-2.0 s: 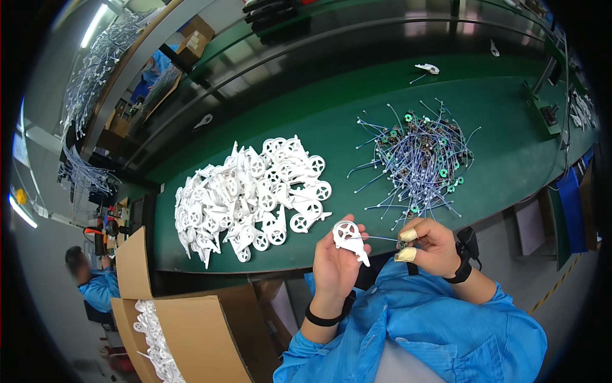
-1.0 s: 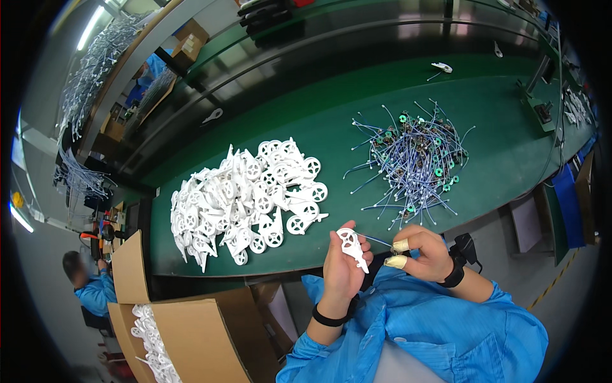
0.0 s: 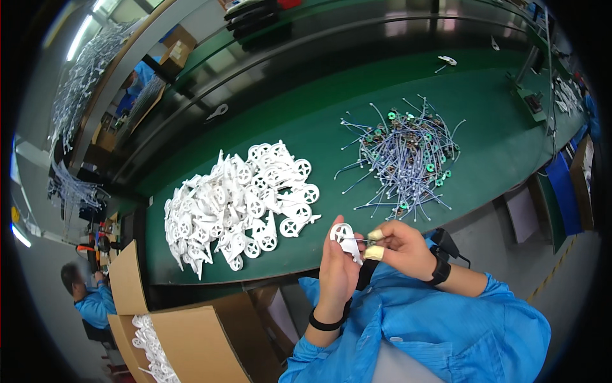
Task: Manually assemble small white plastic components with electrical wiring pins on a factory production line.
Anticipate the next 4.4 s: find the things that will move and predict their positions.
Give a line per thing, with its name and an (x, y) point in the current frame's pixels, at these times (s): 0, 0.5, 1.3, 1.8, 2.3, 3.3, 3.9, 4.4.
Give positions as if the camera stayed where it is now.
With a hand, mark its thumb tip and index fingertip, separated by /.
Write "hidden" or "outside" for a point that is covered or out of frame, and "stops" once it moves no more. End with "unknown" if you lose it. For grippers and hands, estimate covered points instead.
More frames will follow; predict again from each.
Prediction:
blue wire with round board: (368, 241) (325, 254) (329, 261) (352, 240) (324, 267) (344, 242) (343, 245) (328, 257)
left hand: (330, 240)/(339, 219) (350, 260)/(346, 227) (348, 253)/(347, 225) (331, 246)/(360, 229) (354, 253)/(350, 231) (321, 243)/(360, 244) (341, 247)/(360, 233) (353, 244)/(362, 233)
right hand: (370, 256)/(372, 241) (367, 253)/(365, 241) (366, 247)/(363, 241) (369, 254)/(362, 236) (368, 253)/(363, 244) (366, 247)/(356, 234) (366, 248)/(358, 234) (371, 244)/(365, 237)

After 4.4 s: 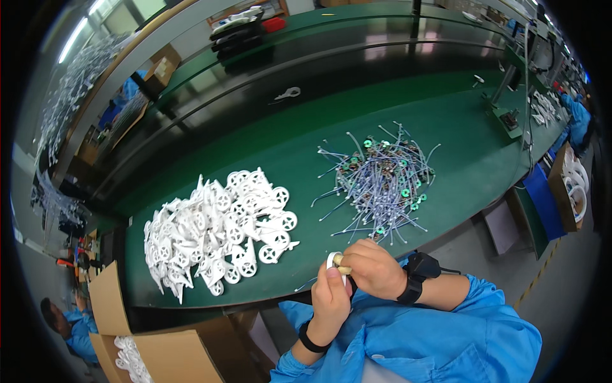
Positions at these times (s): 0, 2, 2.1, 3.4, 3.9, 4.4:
white plastic wheel housing: (334, 262) (379, 68) stops
blue wire with round board: (306, 283) (267, 119) (267, 119) hidden hidden hidden
white plastic wheel housing: hidden hidden hidden (302, 255) (318, 255) (313, 260)
left hand: (330, 269)/(339, 258) (263, 243)/(251, 228) (263, 244)/(250, 229) (300, 256)/(315, 266) (322, 254)/(318, 247) (316, 258)/(314, 252)
right hand: (348, 269)/(341, 262) (354, 123)/(354, 112) (366, 121)/(364, 112) (400, 142)/(402, 138) (408, 140)/(407, 134) (393, 151)/(381, 143)

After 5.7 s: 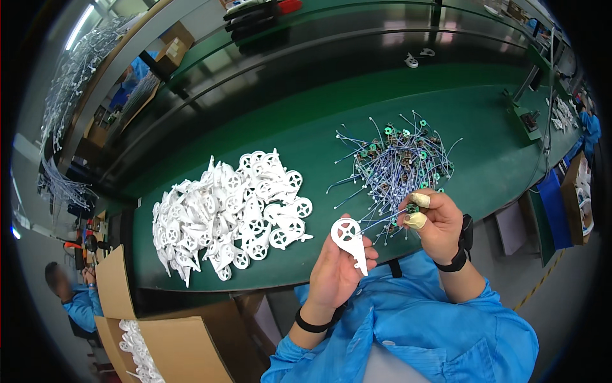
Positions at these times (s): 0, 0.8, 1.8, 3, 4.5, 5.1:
white plastic wheel housing: (349, 238) (340, 235) (363, 233) (329, 244) (326, 83) (326, 83)
blue wire with round board: (400, 213) (359, 244) (341, 256) (326, 239) (331, 80) (331, 80)
left hand: (328, 240)/(348, 217) (333, 247)/(327, 218) (350, 250)/(346, 226) (318, 242)/(350, 240) (300, 234)/(298, 221) (301, 220)/(292, 216)
right hand: (411, 220)/(413, 199) (363, 254)/(365, 241) (367, 242)/(362, 231) (352, 243)/(344, 226) (365, 156)/(366, 147) (381, 151)/(380, 142)

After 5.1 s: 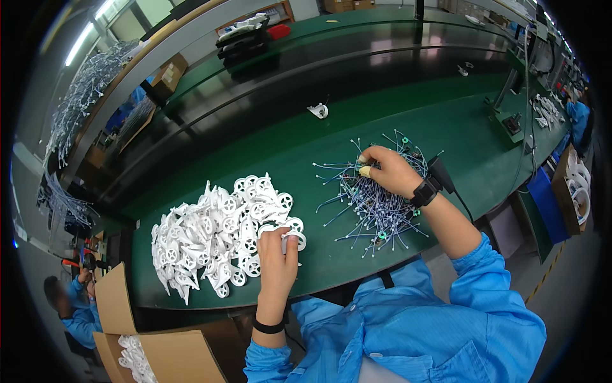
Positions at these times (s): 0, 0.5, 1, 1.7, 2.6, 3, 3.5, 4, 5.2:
white plastic wheel housing: (292, 239) (296, 245) (303, 247) (317, 251) (322, 250) (314, 252) (312, 254) (302, 247) (369, 103)
blue wire with round board: (354, 167) (342, 246) (336, 248) (291, 255) (301, 272) (311, 245) (306, 248) (296, 241) (360, 94)
white plastic wheel housing: hidden (276, 259) (276, 259) (276, 259) (276, 259) (276, 259) (276, 259) (276, 259) (318, 237)
left hand: (293, 237)/(284, 234) (316, 252)/(303, 234) (321, 257)/(311, 236) (331, 267)/(324, 241) (337, 261)/(334, 241) (304, 252)/(333, 253) (311, 255)/(336, 258) (312, 245)/(333, 250) (323, 245)/(312, 234)
right hand: (365, 170)/(364, 161) (375, 255)/(366, 237) (361, 260)/(352, 243) (341, 261)/(336, 246) (347, 254)/(342, 247) (352, 251)/(344, 233) (340, 254)/(331, 240) (329, 241)/(325, 223) (415, 209)/(417, 196)

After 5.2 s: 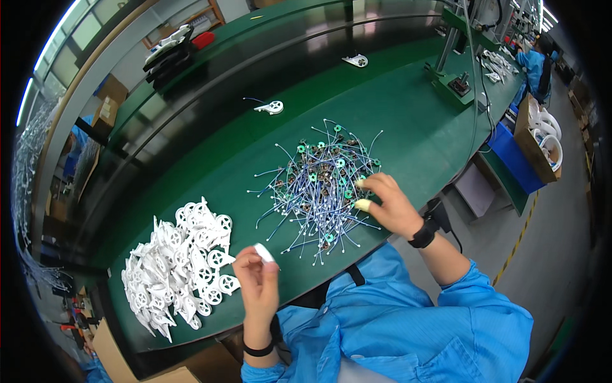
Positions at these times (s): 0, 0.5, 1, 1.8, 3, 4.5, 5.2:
white plastic wheel housing: (264, 255) (281, 270) (259, 267) (289, 274) (282, 271) (227, 261) (239, 121)
blue wire with round board: hidden (354, 193) (298, 267) (251, 292) (261, 299) (222, 251) (239, 126)
left hand: (269, 263)/(255, 255) (294, 271)/(278, 258) (281, 271)/(255, 256) (302, 282)/(281, 260) (296, 276)/(287, 260) (232, 286)/(243, 272) (257, 284)/(244, 275)
right hand: (361, 203)/(362, 189) (356, 200)/(356, 193) (348, 262)/(334, 254) (300, 262)/(296, 259) (306, 270)/(293, 263) (246, 248)/(244, 231) (382, 165)/(382, 159)

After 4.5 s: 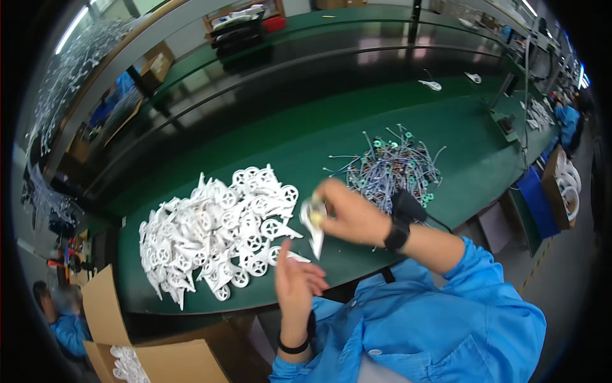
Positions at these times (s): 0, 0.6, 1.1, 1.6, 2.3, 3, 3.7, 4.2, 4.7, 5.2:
white plastic wheel housing: (313, 222) (354, 96) stops
blue wire with round board: (314, 211) (355, 99) stops
white plastic wheel housing: (278, 256) (280, 251) (311, 244) (324, 252) (332, 253) (349, 251) (352, 250) (353, 250) (348, 250) (342, 251)
blue wire with round board: hidden hidden (421, 200) (420, 208) (378, 242) (357, 250) (359, 250) (359, 249) (354, 248) (345, 243)
left hand: (289, 257)/(298, 246) (307, 262)/(294, 251) (320, 262)/(302, 248) (343, 267)/(317, 238) (348, 266)/(325, 241) (365, 269)/(346, 241) (361, 263)/(353, 239) (366, 262)/(349, 237) (362, 259)/(349, 237) (328, 255)/(351, 250)
right hand: (321, 218)/(322, 201) (444, 173)/(444, 169) (425, 207)/(425, 196) (423, 214)/(419, 204) (388, 251)/(392, 234) (360, 260)/(363, 245) (370, 255)/(366, 244) (373, 251)/(368, 247) (369, 252)/(364, 248) (359, 253)/(351, 238)

